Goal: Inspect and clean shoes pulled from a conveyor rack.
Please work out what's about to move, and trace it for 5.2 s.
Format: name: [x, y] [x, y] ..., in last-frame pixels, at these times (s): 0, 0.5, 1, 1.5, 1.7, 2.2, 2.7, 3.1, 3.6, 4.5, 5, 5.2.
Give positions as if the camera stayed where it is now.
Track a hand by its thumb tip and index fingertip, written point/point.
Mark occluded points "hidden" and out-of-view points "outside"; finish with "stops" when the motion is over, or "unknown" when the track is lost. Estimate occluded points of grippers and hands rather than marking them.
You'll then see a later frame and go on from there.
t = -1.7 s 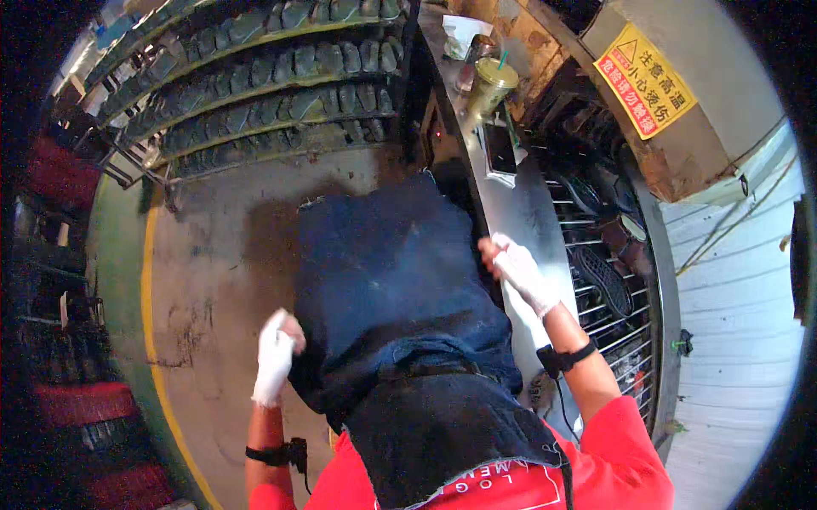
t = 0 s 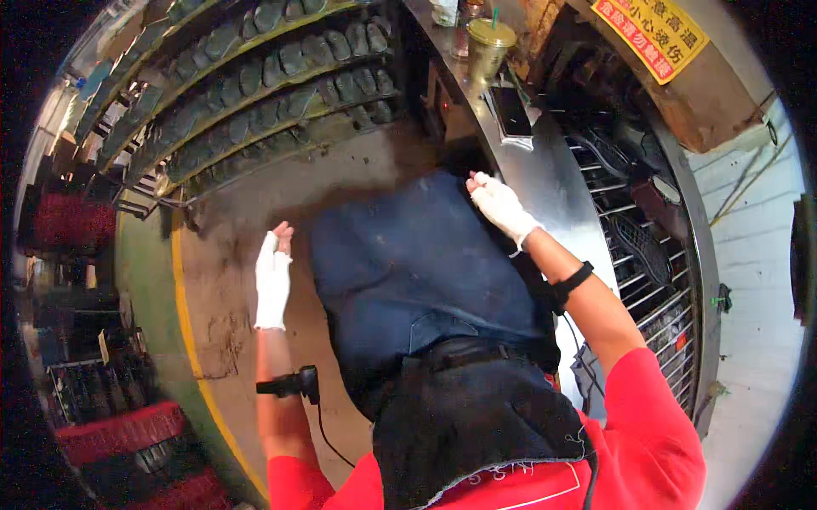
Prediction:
black rubber sole: [642, 250] [642, 250] [642, 250] [642, 250] [642, 250] [642, 250] [576, 221] [451, 239] [458, 252] [466, 255] [514, 185] [514, 185]
brown leather boot: [661, 207] [661, 207] [661, 207] [661, 207] [661, 207] [661, 207] [661, 207] [661, 207] [664, 226] [544, 248] [496, 253] [499, 260]
left hand: [277, 242]/[280, 226] [305, 204]/[304, 210] [438, 276]/[434, 263] [471, 312]/[465, 304] [476, 308]/[468, 302] [466, 306]/[458, 299] [457, 250]/[465, 249] [448, 251]/[451, 242] [451, 254]/[454, 254] [468, 183]/[455, 153] [477, 207]/[467, 125] [484, 203]/[492, 160]
right hand: [469, 185]/[470, 179] [457, 155]/[459, 154] [555, 209]/[562, 188] [553, 222]/[562, 200] [551, 220]/[560, 199] [576, 226]/[585, 191] [595, 251]/[606, 212] [640, 208]/[638, 207] [673, 201]/[662, 211] [580, 287]/[566, 244] [529, 275]/[481, 280] [530, 273]/[474, 286]

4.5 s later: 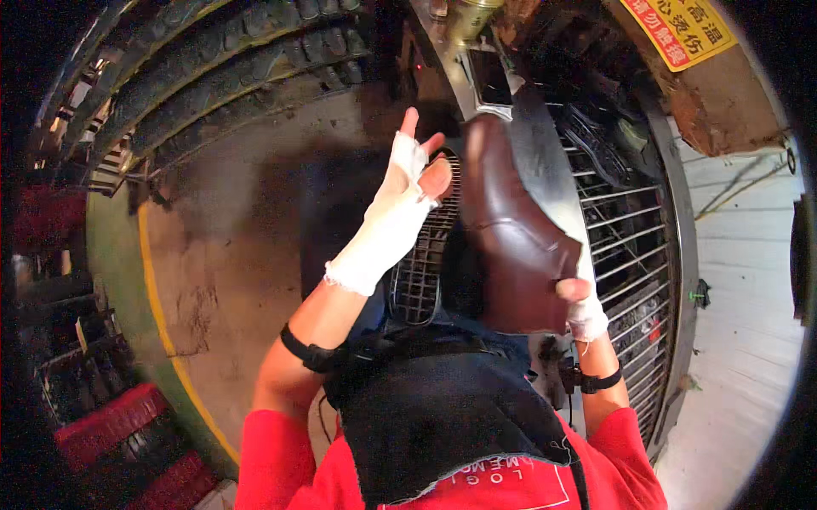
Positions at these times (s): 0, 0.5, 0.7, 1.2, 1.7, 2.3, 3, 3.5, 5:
black rubber sole: [425, 242] [485, 169] [485, 169] [485, 169] [422, 233] [414, 217] [396, 155] [418, 135] [481, 122]
brown leather boot: [517, 236] [456, 253] [458, 263] [454, 281] [507, 212] [541, 234] [447, 230] [450, 234] [478, 225]
left hand: [430, 159]/[419, 122] [431, 204]/[431, 89] [439, 202]/[461, 134] [476, 253]/[443, 178] [432, 179]/[421, 141] [386, 110]/[434, 113] [383, 91]/[440, 93] [392, 155]/[433, 114] [474, 202]/[461, 126]
right hand: [556, 284]/[543, 230] [498, 275]/[442, 271] [499, 273]/[434, 278] [488, 276]/[435, 291] [556, 185]/[511, 193] [568, 195]/[512, 207] [488, 208]/[440, 230] [497, 222]/[449, 240] [527, 141]/[494, 97]

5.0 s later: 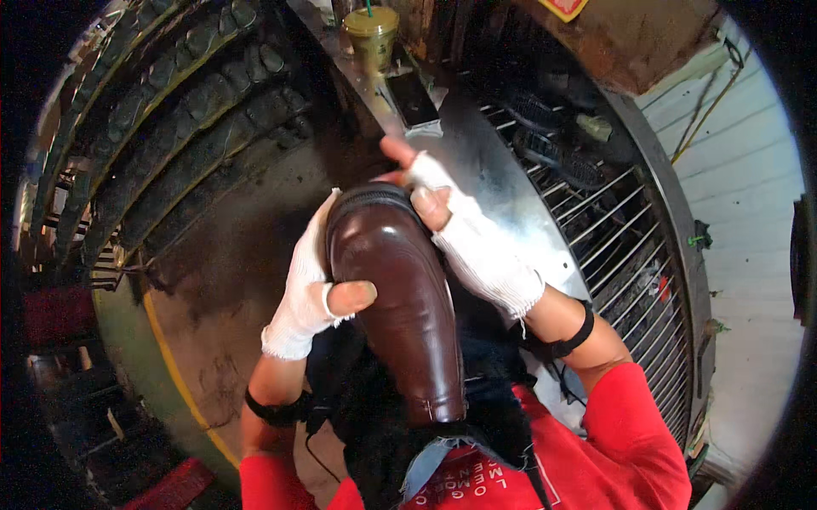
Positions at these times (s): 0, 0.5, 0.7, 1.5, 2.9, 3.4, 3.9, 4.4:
black rubber sole: [373, 196] [392, 244] [328, 223] [394, 257] [390, 325] [382, 259] [378, 297] [519, 218]
brown leather boot: [398, 303] [454, 317] [420, 297] [488, 268] [383, 265] [392, 251] [384, 260] [576, 236]
left hand: [377, 294]/[372, 192] [445, 305]/[420, 194] [390, 270]/[331, 170] [427, 321]/[364, 255] [376, 343]/[363, 299] [370, 257]/[350, 222] [360, 328]/[348, 217] [465, 311]/[491, 267]
right hand: [418, 207]/[394, 149] [436, 278]/[405, 219] [469, 308]/[419, 160] [509, 287]/[491, 245] [408, 333]/[406, 292] [387, 251]/[390, 214] [405, 288]/[380, 230] [624, 253]/[614, 242]

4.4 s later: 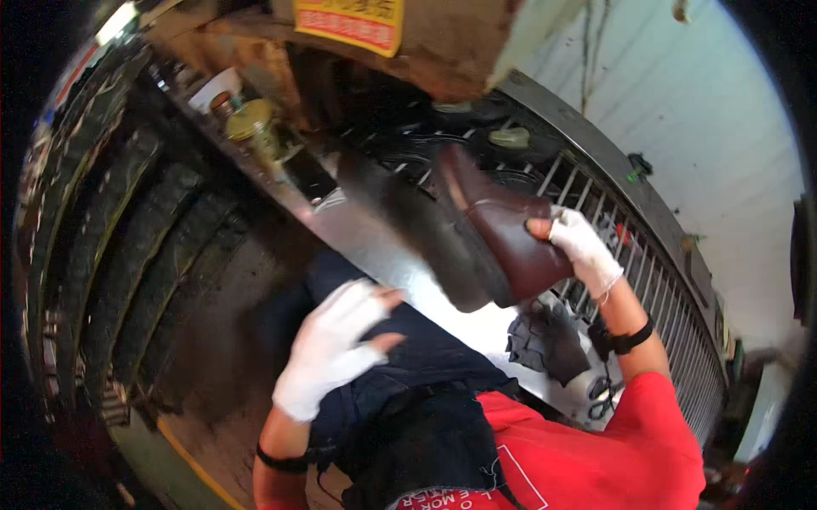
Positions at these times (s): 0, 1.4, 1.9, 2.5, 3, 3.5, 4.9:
black rubber sole: [428, 242] hidden hidden [569, 278] stops
brown leather boot: [500, 229] hidden [601, 252] stops
black rubber sole: hidden [353, 334] [355, 331] [323, 397] [363, 348] [339, 358] [333, 350]
black leather shoe: [508, 143] [511, 151] [521, 206] [341, 390] [415, 333] [408, 328] [357, 338]
left hand: [395, 344]/[399, 301] [353, 342]/[350, 328] [327, 334]/[312, 314] [251, 366]/[301, 305] [339, 303]/[324, 286] [270, 314]/[306, 281] [280, 302]/[307, 273]
right hand: [534, 229]/[525, 222] [530, 133]/[535, 161] [537, 195]/[519, 198] [384, 353]/[364, 351] [434, 285]/[404, 363] [423, 299]/[400, 327] [408, 292]/[357, 355]

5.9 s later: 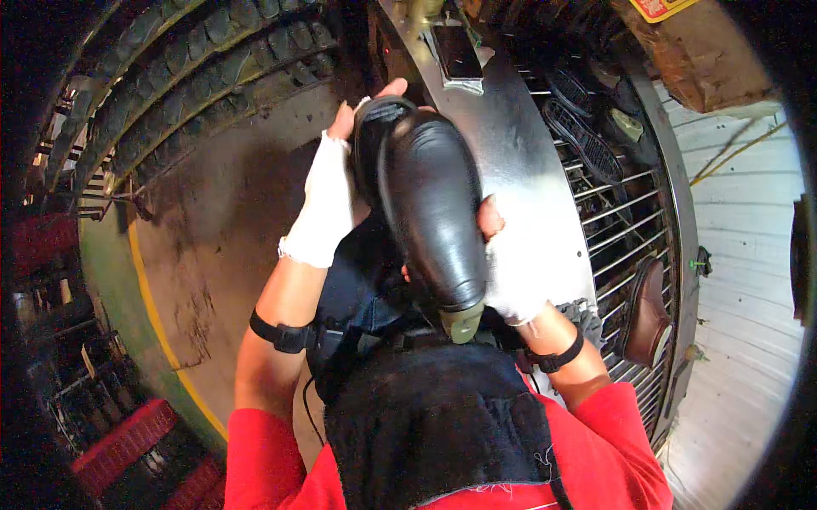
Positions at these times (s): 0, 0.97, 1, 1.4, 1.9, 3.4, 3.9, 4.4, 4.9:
black rubber sole: [377, 153] [389, 148] [384, 148] [342, 195] [384, 191] [434, 175] [420, 223] [437, 291] [418, 209]
black leather shoe: [434, 217] [416, 233] [413, 228] [343, 281] [375, 267] [476, 195] [424, 235] [423, 198] [414, 169]
left hand: [341, 96]/[399, 85] [370, 219]/[401, 121] [375, 233]/[387, 122] [241, 291]/[290, 138] [327, 211]/[358, 143] [479, 260]/[449, 166] [391, 202]/[386, 158] [428, 311]/[437, 273] [417, 203]/[402, 166]
right hand: [499, 198]/[432, 211] [467, 202]/[412, 225] [457, 202]/[409, 228] [414, 253]/[447, 263] [453, 264]/[430, 219] [474, 282]/[504, 197] [440, 172]/[440, 153] [470, 300]/[473, 264] [433, 202]/[437, 169]

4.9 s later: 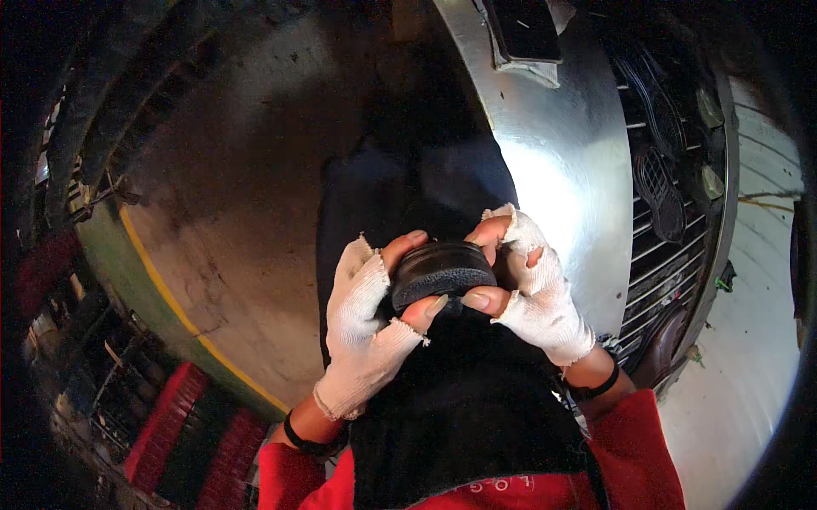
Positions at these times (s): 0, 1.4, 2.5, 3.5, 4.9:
black rubber sole: [443, 278] [440, 352] [426, 432] [652, 302] hidden
black leather shoe: [440, 236] [413, 391] [470, 424] [663, 315] hidden
black rubber sole: [659, 191] [659, 191] [659, 191] [659, 191] [410, 255]
black leather shoe: [709, 185] [709, 185] [709, 185] [709, 185] [685, 204]
left hand: [444, 299]/[421, 235] [317, 356]/[383, 301] [449, 444]/[456, 389] [425, 290]/[449, 263] [415, 274]/[408, 237]
right hand: [465, 296]/[476, 239] [465, 420]/[465, 373] [517, 403]/[472, 353] [677, 314]/[670, 295] [708, 207]/[692, 192]

